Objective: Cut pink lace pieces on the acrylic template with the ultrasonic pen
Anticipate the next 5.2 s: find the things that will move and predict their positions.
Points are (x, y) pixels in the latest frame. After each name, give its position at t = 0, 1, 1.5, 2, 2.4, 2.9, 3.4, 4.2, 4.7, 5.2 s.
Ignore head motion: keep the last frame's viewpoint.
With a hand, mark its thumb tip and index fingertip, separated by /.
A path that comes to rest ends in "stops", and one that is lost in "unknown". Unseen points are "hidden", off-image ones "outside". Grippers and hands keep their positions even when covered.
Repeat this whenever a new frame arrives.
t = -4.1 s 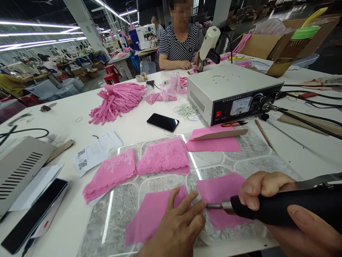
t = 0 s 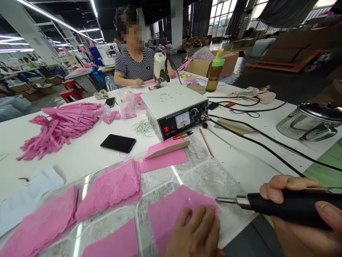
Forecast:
black ultrasonic pen: (289, 205) (285, 206) (284, 207) (268, 199) (261, 195) (252, 190) (246, 187) (276, 185) (225, 184) (225, 184)
lined pink lace piece: (176, 214) (177, 214) (178, 213) (178, 215) (178, 214) (179, 213) (180, 213) (179, 209) (170, 209) outside
left hand: (227, 249)/(218, 219) (234, 252)/(221, 221) (232, 253)/(221, 222) (223, 236)/(217, 225) (219, 232)/(219, 225) (219, 227)/(218, 225) (218, 226)/(217, 225) (216, 227)/(210, 230) (211, 210)/(208, 204) outside

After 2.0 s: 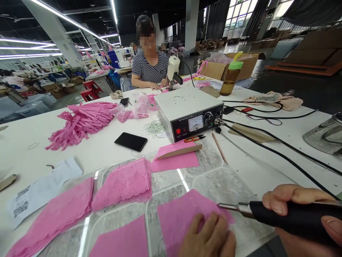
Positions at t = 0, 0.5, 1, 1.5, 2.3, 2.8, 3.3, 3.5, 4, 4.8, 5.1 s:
black ultrasonic pen: (291, 216) (284, 210) (272, 203) (265, 199) (303, 201) (239, 193) stops
lined pink lace piece: (187, 218) (187, 217) (189, 217) (189, 216) (189, 212) (177, 212) outside outside outside outside outside
left hand: (236, 248)/(230, 235) (233, 243)/(231, 235) (232, 237)/(231, 236) (231, 236)/(229, 235) (228, 237)/(221, 239) (223, 218)/(219, 211) outside (92, 255)/outside outside outside outside
right hand: (323, 214)/(299, 207) (297, 207)/(280, 199) (284, 200)/(270, 194) (264, 192)/(256, 190) (327, 206)/(311, 192) unknown

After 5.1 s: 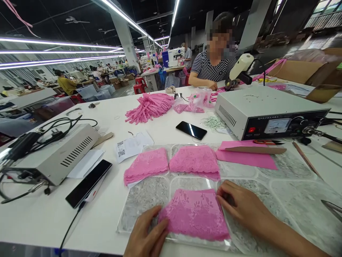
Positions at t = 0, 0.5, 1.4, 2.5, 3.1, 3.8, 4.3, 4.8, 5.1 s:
lined pink lace piece: (194, 213) (193, 213) (184, 201) (134, 170) stops
left hand: (162, 231)/(167, 221) (162, 231)/(167, 221) (155, 196)/(157, 203) (178, 167)/(178, 168) (175, 157)/(178, 161) (178, 160)/(177, 156) (176, 150)/(175, 149) (176, 152)/(176, 152) (174, 149)/(173, 150)
right hand: (220, 196)/(224, 203) (218, 193)/(223, 201) (208, 190)/(215, 199) (202, 166)/(202, 170) (200, 164)/(201, 169) (193, 159)/(194, 158) (195, 158)/(195, 157) (196, 159)/(196, 158) (199, 151)/(199, 152)

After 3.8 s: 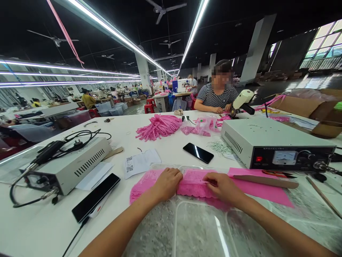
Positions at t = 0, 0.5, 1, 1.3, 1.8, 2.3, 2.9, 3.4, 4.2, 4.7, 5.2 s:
sheer pink lace piece: (194, 181) (195, 182) (195, 181) (196, 179) (191, 217) (193, 233) (191, 234) (180, 223) (187, 229) (181, 220) (178, 219)
left hand: (186, 182)/(185, 177) (185, 171)/(184, 170) (185, 173)/(184, 173) (183, 169)/(182, 170) (161, 229)/(164, 237) (176, 244)/(182, 241) (169, 237)/(175, 232) (171, 237)/(173, 237) (175, 228)/(179, 232) (174, 227)/(178, 229) (172, 230)/(176, 239)
right hand: (201, 183)/(203, 182) (203, 182)/(204, 181) (204, 183)/(205, 182) (208, 175)/(208, 176) (221, 214)/(212, 217) (201, 214)/(193, 215) (202, 204)/(202, 206) (185, 233)/(183, 242) (182, 226)/(182, 233) (184, 226)/(184, 236) (188, 232)/(189, 238)

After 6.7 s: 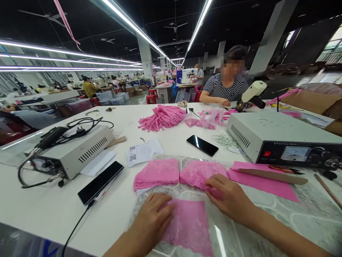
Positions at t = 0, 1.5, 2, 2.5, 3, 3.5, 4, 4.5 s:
sheer pink lace piece: (187, 224) (176, 206) (176, 206) (176, 206) (176, 206) (176, 206) hidden hidden
sheer pink lace piece: (204, 173) (265, 180) (303, 239) (309, 222) stops
brown cardboard strip: (273, 176) (273, 176) (273, 176) (273, 176) (259, 175) (252, 178) (259, 179) (259, 179)
plain pink fabric stack: (263, 182) (263, 182) (263, 182) (263, 182) (261, 168) (258, 167) (254, 166) (262, 171)
left hand: (169, 212)/(176, 209) (225, 193)/(232, 193) (249, 237)/(259, 232) (247, 192)/(252, 196) (246, 178)/(253, 178) (242, 177)/(244, 181) (240, 182)/(244, 183) (245, 182)/(257, 174)
right hand: (208, 190)/(203, 189) (276, 180)/(273, 188) (326, 244)/(305, 225) (321, 225)/(300, 212) (266, 174)/(266, 172) (249, 168)/(249, 160) (260, 174)/(256, 174) (270, 184)/(258, 182)

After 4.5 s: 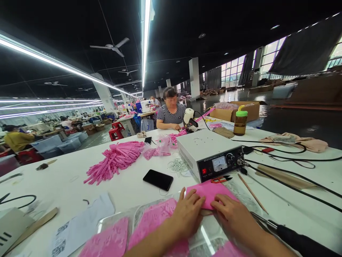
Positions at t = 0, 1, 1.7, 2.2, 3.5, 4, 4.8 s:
plain pink fabric stack: (209, 194) (208, 198) (209, 198) (208, 199) (205, 199) (203, 201) (208, 202)
left hand: (201, 216)/(206, 200) (197, 197)/(194, 190) (195, 196)/(198, 199) (191, 201)/(189, 201) (211, 225)/(208, 214) (210, 227)/(208, 215) (210, 228)/(206, 217)
right hand: (218, 207)/(211, 209) (207, 206)/(206, 204) (206, 209)/(205, 207) (208, 207)/(205, 205) (212, 185)/(212, 180) unknown

